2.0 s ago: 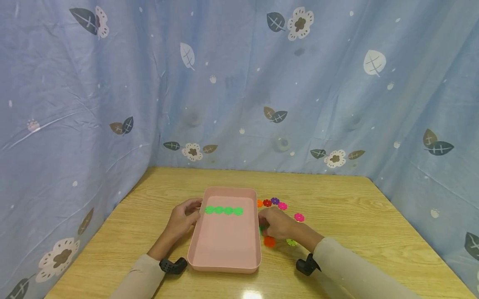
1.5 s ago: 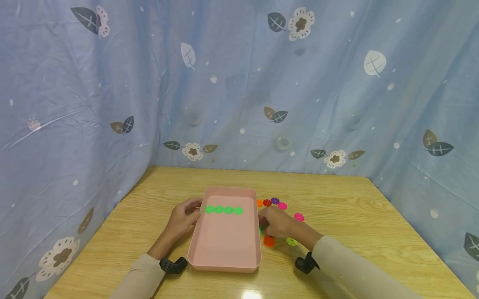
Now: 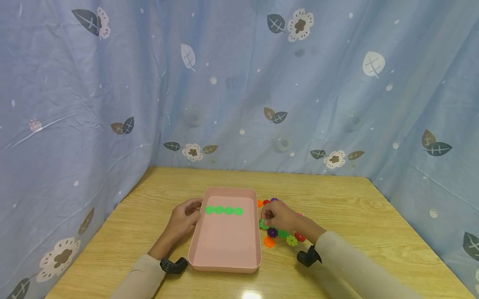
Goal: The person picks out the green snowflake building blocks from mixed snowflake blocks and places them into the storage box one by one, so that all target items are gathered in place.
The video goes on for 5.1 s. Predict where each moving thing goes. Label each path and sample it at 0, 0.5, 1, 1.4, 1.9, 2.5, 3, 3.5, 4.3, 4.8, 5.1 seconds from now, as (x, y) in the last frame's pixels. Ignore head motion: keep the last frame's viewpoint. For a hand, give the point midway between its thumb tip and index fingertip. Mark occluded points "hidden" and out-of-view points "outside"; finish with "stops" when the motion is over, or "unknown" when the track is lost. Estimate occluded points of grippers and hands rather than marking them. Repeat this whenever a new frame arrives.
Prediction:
green snowflake block: (263, 224) (264, 211) (255, 205) (250, 207) (248, 210) stops
right hand: (265, 225) (266, 209) (255, 204) (250, 206) (249, 209) (250, 209) (249, 210) (249, 210) (257, 198) (269, 208) (271, 215)

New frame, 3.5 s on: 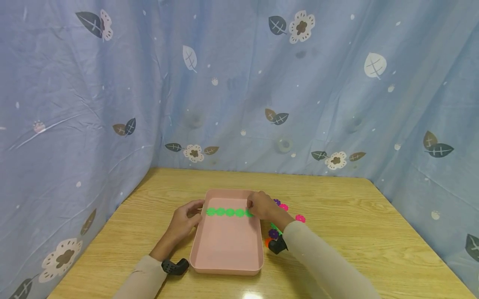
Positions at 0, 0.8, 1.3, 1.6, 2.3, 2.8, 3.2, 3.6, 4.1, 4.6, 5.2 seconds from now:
green snowflake block: (273, 217) (273, 217) (273, 217) (273, 217) (272, 216) (270, 214) (268, 210) (264, 206) (260, 204) (246, 206) (233, 211)
right hand: (250, 211) (259, 199) (270, 209) (272, 216) (272, 219) (272, 215) (269, 209) (265, 205) (259, 203) (247, 205) (235, 211)

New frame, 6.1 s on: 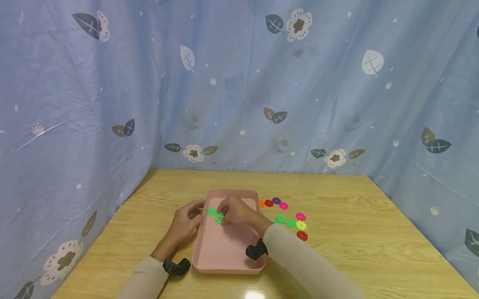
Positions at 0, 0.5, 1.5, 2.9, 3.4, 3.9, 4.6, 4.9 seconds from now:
right hand: (220, 220) (214, 221) (213, 220) (238, 202) (260, 203) (273, 207) (279, 219) (278, 218)

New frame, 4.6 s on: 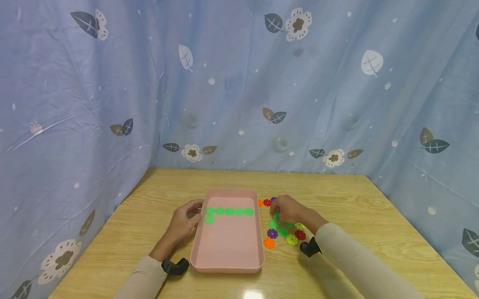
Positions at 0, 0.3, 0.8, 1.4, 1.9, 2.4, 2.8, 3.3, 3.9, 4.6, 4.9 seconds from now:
green snowflake block: (276, 217) (276, 215) (271, 205) (257, 201) (243, 206) (231, 210) (222, 215) (220, 219) stops
right hand: (278, 220) (277, 219) (271, 208) (256, 205) (243, 210) (232, 211) (224, 214) (222, 218) stops

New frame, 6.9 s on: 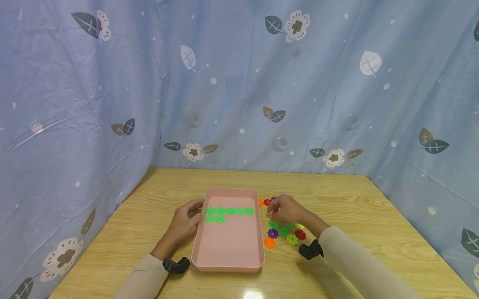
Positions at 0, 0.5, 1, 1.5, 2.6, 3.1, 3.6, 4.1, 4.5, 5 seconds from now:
green snowflake block: (273, 224) (272, 223) (271, 220) (269, 214) (252, 200) (239, 205) (233, 213) (229, 217) stops
right hand: (271, 218) (274, 226) (273, 221) (272, 211) (252, 200) (238, 204) (235, 212) (234, 217) (232, 214) (236, 206)

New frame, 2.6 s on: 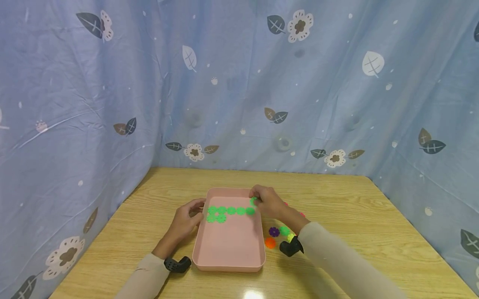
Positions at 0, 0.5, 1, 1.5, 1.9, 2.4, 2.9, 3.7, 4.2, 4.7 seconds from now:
green snowflake block: (254, 201) (241, 206) (235, 213) (231, 218) stops
right hand: (254, 201) (240, 204) (237, 212) (235, 218) (234, 215) (237, 207) (261, 200) (280, 226) (283, 233) (286, 230)

